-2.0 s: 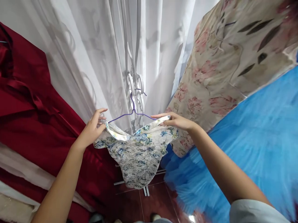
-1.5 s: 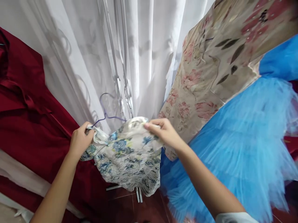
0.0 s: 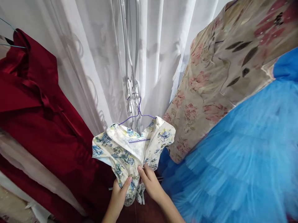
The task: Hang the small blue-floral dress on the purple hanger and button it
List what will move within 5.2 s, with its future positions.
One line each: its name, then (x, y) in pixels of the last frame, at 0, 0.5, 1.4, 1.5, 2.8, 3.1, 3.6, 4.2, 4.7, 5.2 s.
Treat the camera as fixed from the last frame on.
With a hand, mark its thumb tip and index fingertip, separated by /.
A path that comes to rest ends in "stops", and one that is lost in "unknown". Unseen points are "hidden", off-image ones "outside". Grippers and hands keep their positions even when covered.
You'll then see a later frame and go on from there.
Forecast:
small blue-floral dress: (133, 158) (132, 162) (148, 156) (147, 156) (148, 167) (160, 198) (186, 186) (136, 166) (128, 154) (140, 157)
left hand: (131, 177)/(129, 172) (128, 181)/(125, 175) (156, 183)/(157, 187) (156, 184)/(159, 186) unknown
right hand: (138, 169)/(139, 176) (140, 169)/(141, 175) (151, 140)/(155, 147) (149, 132)/(151, 137) (150, 156)/(154, 160) (160, 180)/(159, 178) (186, 152)/(184, 152) (151, 123)/(147, 118) (153, 125)/(149, 122) (158, 126)/(152, 121)

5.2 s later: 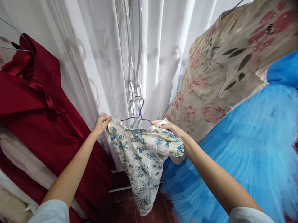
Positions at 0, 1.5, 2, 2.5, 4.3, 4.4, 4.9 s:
small blue-floral dress: (142, 158) (133, 159) (136, 158) (141, 163) (131, 157) (129, 156) (131, 164)
left hand: (113, 120)/(109, 125) (99, 133)/(100, 134) unknown
right hand: (159, 127)/(153, 123) (174, 137)/(168, 136) (167, 135)/(162, 133) (174, 137)/(171, 142) (141, 165)/(142, 165) (137, 163)/(139, 168) (144, 172)/(148, 177)

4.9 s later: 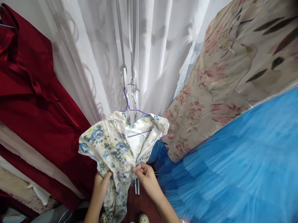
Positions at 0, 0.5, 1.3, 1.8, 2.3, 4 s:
small blue-floral dress: (121, 158) (141, 154) (124, 150) (120, 147) (141, 191) (119, 145)
right hand: (133, 168)/(137, 174) (136, 172)/(139, 177) (128, 125)/(131, 131) (122, 151)/(127, 156) (137, 193)/(136, 195) (144, 122)/(143, 127)

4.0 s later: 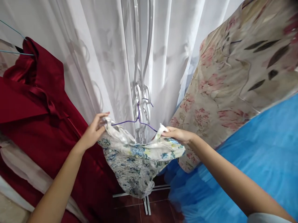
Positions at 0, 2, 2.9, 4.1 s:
small blue-floral dress: (137, 161) (138, 171) (152, 172) (154, 162)
purple wire hanger: (138, 124) (147, 127) stops
right hand: (160, 134)/(158, 139) (161, 179)/(157, 184) (153, 148)/(153, 158) (154, 138)/(153, 148)

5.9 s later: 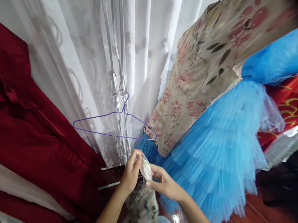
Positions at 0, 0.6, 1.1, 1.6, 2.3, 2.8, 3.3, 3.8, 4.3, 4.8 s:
small blue-floral dress: (143, 195) (138, 152) (115, 148) (129, 153) (121, 165) (117, 172) (117, 158) (124, 156) (132, 156) (129, 148)
left hand: (141, 158)/(145, 161) (113, 151)/(117, 151) (73, 119)/(78, 118) (95, 118)/(92, 127) unknown
right hand: (150, 180)/(140, 176) (150, 113)/(149, 116) (141, 117)/(144, 119) (155, 127)/(153, 132) (159, 190)/(147, 185) (141, 196)/(136, 198) (120, 169)/(123, 175) (129, 175)/(133, 181) (128, 122)/(130, 128) (125, 132)/(130, 136)

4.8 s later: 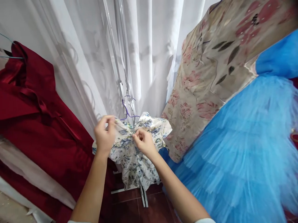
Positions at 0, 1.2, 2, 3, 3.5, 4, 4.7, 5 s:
small blue-floral dress: (136, 152) (163, 177) (127, 150) (140, 182) (134, 169) (130, 161) stops
purple wire hanger: (128, 118) (128, 118) (128, 118) (133, 153) (133, 133) (133, 119) stops
left hand: (111, 120)/(113, 121) (146, 180)/(146, 179) (91, 124)/(93, 121) (143, 143)/(142, 150) unknown
right hand: (132, 136)/(137, 140) (176, 135)/(180, 138) (146, 122)/(143, 123) (161, 188)/(148, 193) unknown

